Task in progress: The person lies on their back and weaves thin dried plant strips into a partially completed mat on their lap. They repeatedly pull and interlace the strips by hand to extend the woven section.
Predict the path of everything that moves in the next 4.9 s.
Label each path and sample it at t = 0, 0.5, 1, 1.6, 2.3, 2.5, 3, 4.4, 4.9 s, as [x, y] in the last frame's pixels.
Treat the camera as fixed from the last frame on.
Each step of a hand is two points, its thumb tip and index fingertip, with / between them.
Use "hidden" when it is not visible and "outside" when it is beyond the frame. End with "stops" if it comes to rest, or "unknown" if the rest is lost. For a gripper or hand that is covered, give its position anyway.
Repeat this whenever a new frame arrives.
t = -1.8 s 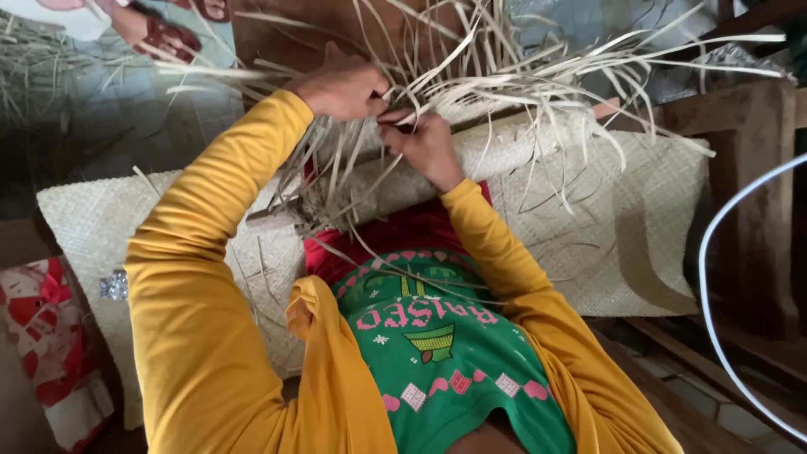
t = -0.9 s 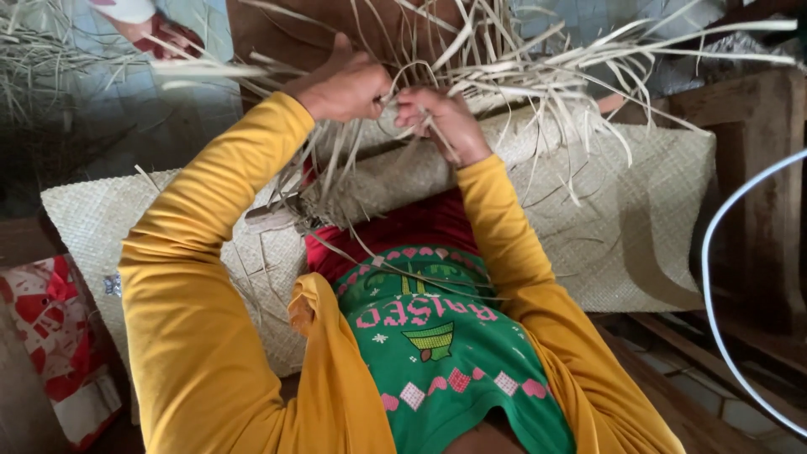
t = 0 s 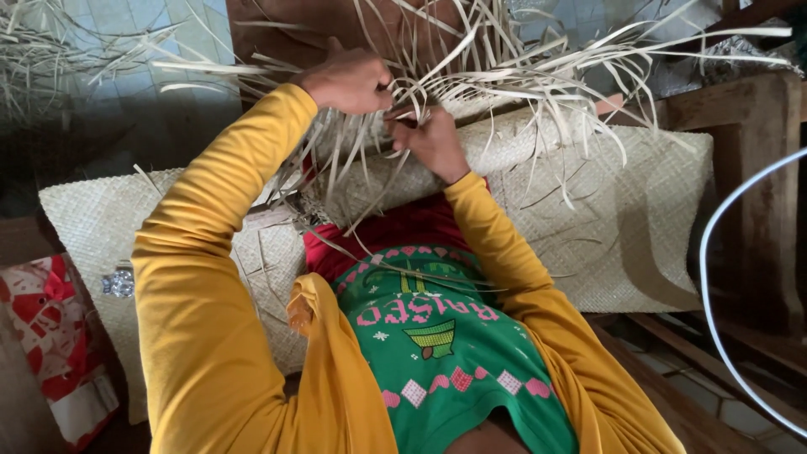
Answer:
partly woven rolled mat with loose strands: [448, 141] [444, 144] [448, 137] [400, 142] [450, 166] [450, 166] [450, 166] [450, 166] [459, 150]
long dried plant strip: hidden hidden hidden hidden [356, 81] [429, 65] [442, 95] [455, 8] [215, 116]
left hand: [392, 101]/[374, 106] [403, 100]/[372, 101] outside [258, 273]/[250, 275] [358, 156]/[362, 136] [402, 134]/[410, 132] [328, 193]/[345, 195] [497, 65]/[507, 56] [421, 121]/[428, 121]
right hand: [388, 123]/[386, 120] [475, 54]/[445, 74] [369, 152]/[366, 142] [399, 132]/[389, 123] [390, 147]/[383, 140] [401, 117]/[396, 109] [539, 11]/outside [498, 78]/[511, 56] [404, 153]/[398, 142]

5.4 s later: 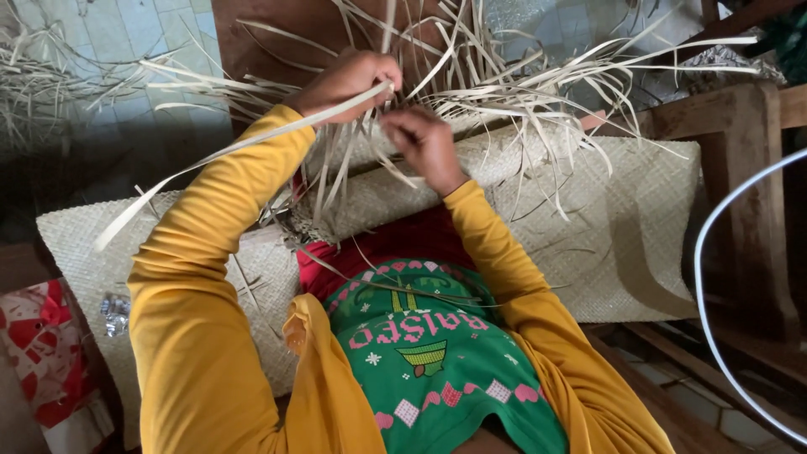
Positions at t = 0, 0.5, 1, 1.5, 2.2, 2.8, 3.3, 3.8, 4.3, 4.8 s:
long dried plant strip: [227, 151] [196, 129] [213, 154] [216, 165] [438, 56] [478, 53] [396, 16] [362, 28] [379, 33] [403, 270]
left hand: [391, 91]/[399, 90] [383, 114]/[388, 110] [369, 110]/[382, 119] [377, 105]/[383, 114] [312, 96]/[325, 96] [249, 100]/[273, 100] [414, 52]/[432, 24] [427, 71]/[433, 72] [376, 112]/[368, 124] [369, 119]/[372, 122]
right hand: [383, 129]/[380, 120] [397, 97]/[410, 73] [392, 155]/[393, 154] [393, 141]/[393, 129] [528, 21]/[525, 17] [556, 23]/[550, 42] [453, 63]/[465, 64] [429, 90]/[436, 81] [386, 155]/[382, 145] [381, 159]/[376, 149]

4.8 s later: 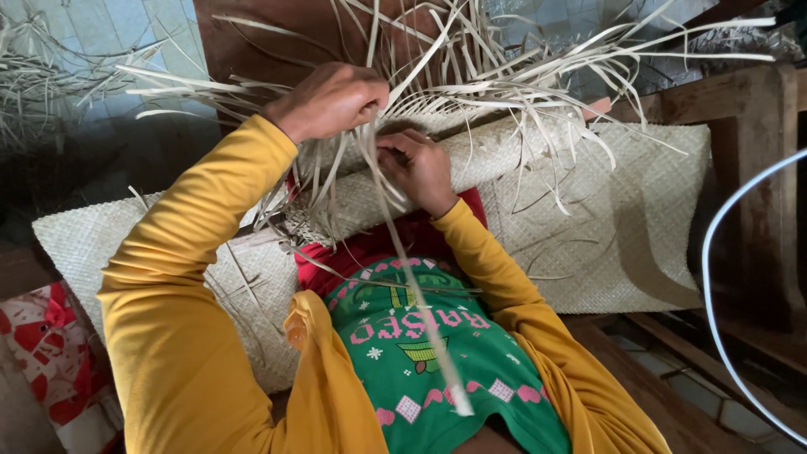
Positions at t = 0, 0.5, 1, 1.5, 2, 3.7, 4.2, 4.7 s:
long dried plant strip: [406, 265] [360, 261] [406, 226] [502, 110] [515, 82] [477, 57] [368, 15] [400, 29]
left hand: [366, 109]/[369, 113] [354, 104]/[372, 113] [365, 102]/[381, 109] [370, 111]/[384, 116] [382, 102]/[387, 96] unknown
right hand: [380, 151]/[375, 141] [377, 150]/[375, 141] [381, 151]/[373, 137] [378, 151]/[374, 142] [387, 140]/[382, 126] [487, 94]/[477, 81] [398, 97]/[397, 85] [358, 163]/[353, 152]

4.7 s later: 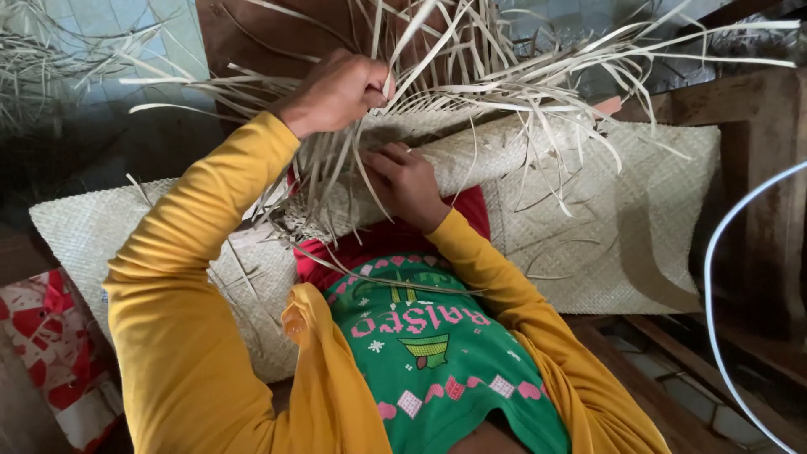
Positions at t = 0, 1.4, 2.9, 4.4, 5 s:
left hand: [383, 99]/[374, 102] [376, 113]/[368, 101] [377, 113]/[380, 86] [371, 97]/[368, 99] [376, 109]/[375, 93]
right hand: [365, 166]/[360, 155] [365, 172]/[361, 159] [371, 164]/[370, 135] stops

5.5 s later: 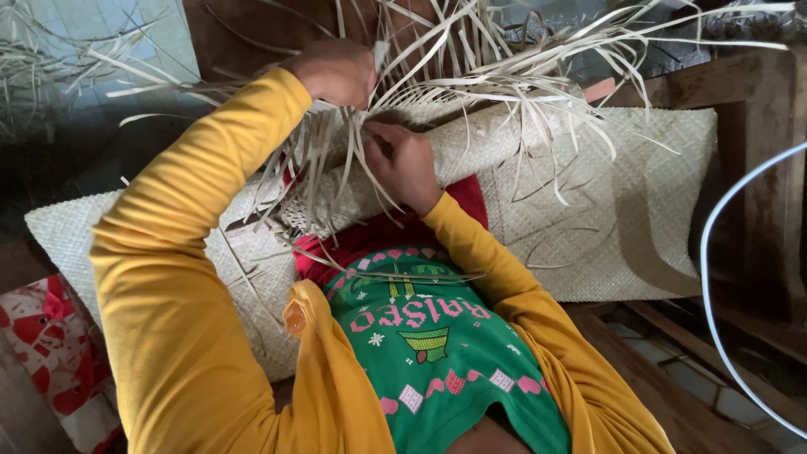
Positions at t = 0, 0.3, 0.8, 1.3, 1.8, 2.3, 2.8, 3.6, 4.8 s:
left hand: [365, 105]/[363, 101] [376, 79]/[329, 81] [380, 99]/[365, 99] [378, 96]/[373, 93] [382, 93]/[377, 77] [387, 75]/[388, 60] [385, 78]/[387, 67] [371, 92]/[359, 87] [377, 99]/[369, 71]
right hand: [367, 139]/[363, 128] [364, 128]/[371, 132] [393, 105]/[388, 92] [391, 94]/[389, 89] [388, 95]/[387, 85] [384, 94]/[384, 87] [381, 100]/[380, 89] [385, 97]/[387, 94] [372, 139]/[365, 121]

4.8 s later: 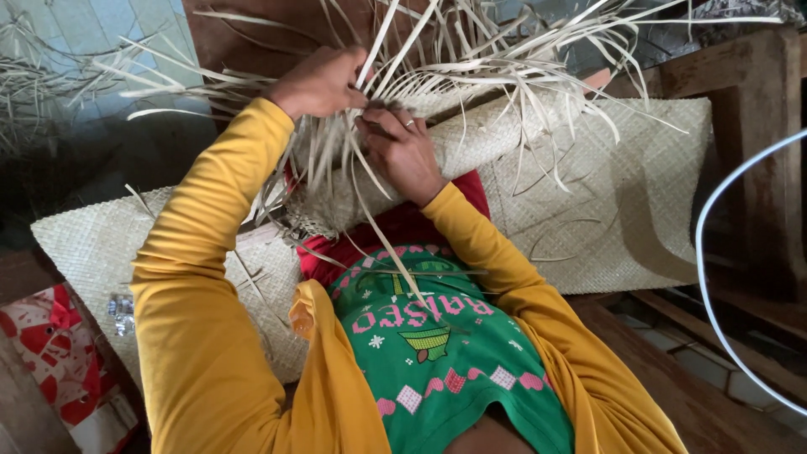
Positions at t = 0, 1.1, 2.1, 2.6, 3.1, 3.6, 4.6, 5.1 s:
left hand: [370, 104]/[362, 78] [353, 67]/[342, 78] [357, 90]/[352, 78] [287, 98]/[276, 81] [339, 111]/[345, 93] [352, 95]/[349, 106] [335, 98]/[341, 110] [345, 95]/[332, 110]
right hand: [367, 143]/[359, 126] [370, 149]/[355, 119] [368, 148]/[357, 122] [365, 147]/[357, 123] [367, 146]/[358, 122] [367, 149]/[357, 123] [363, 91]/[357, 82] [364, 97]/[361, 95]

